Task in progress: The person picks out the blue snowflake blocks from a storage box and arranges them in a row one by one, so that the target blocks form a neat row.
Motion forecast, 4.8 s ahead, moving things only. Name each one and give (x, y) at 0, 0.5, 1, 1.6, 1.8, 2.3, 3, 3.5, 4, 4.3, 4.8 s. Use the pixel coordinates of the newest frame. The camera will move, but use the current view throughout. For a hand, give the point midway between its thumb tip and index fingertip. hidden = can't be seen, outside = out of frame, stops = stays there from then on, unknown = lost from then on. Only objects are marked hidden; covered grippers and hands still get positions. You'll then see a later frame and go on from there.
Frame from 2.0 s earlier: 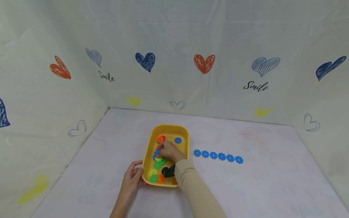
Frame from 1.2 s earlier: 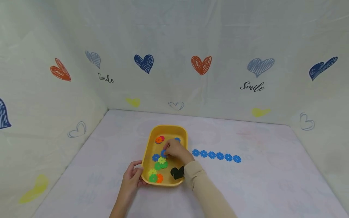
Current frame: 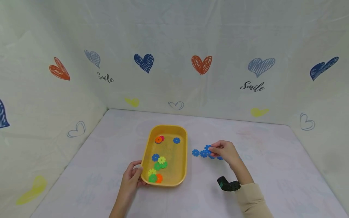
blue snowflake block: (208, 149) (229, 153) (242, 158) (246, 160) stops
right hand: (209, 149) (230, 154) (245, 160) (250, 162) (250, 162) (249, 163) (250, 163) (250, 163) (249, 162) (250, 161) (241, 152)

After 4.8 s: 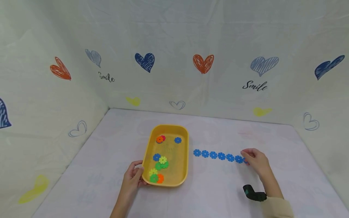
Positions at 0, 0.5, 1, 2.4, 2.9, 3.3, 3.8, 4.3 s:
right hand: (243, 152) (219, 153) (186, 158) (153, 156) (153, 159) (154, 160) stops

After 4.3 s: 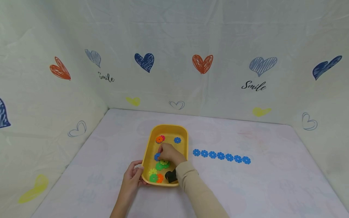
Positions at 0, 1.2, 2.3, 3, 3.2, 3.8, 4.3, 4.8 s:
blue snowflake block: (158, 156) (172, 149) (210, 152) (235, 157) (241, 158) (255, 163) stops
right hand: (155, 158) (172, 148) (211, 151) (238, 155) (245, 157) (260, 163) stops

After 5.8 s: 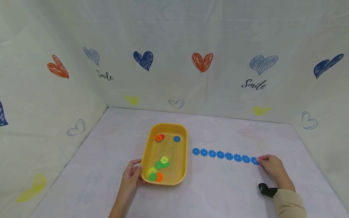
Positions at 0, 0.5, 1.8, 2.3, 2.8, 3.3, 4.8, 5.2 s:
blue snowflake block: (177, 139) (177, 139) (177, 139) (177, 139) (177, 139) hidden (166, 148) (166, 150)
right hand: (260, 162) (260, 162) (230, 137) (195, 135) (174, 136) (168, 136) (164, 149) (163, 152)

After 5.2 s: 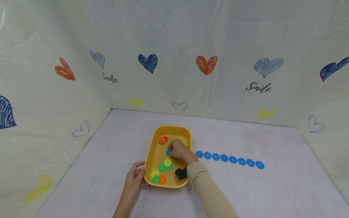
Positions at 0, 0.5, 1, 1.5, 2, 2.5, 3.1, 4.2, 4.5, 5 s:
blue snowflake block: (169, 152) (170, 152) (169, 153) (168, 151) (183, 152) (209, 153) (231, 158) (270, 168) stops
right hand: (166, 155) (167, 155) (166, 154) (166, 150) (183, 151) (210, 153) (232, 156) (274, 167) stops

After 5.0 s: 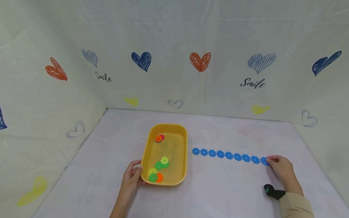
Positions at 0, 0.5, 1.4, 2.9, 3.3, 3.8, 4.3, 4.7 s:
right hand: (270, 161) (269, 161) (269, 161) (189, 131) (170, 137) (159, 143) (158, 141) (156, 143)

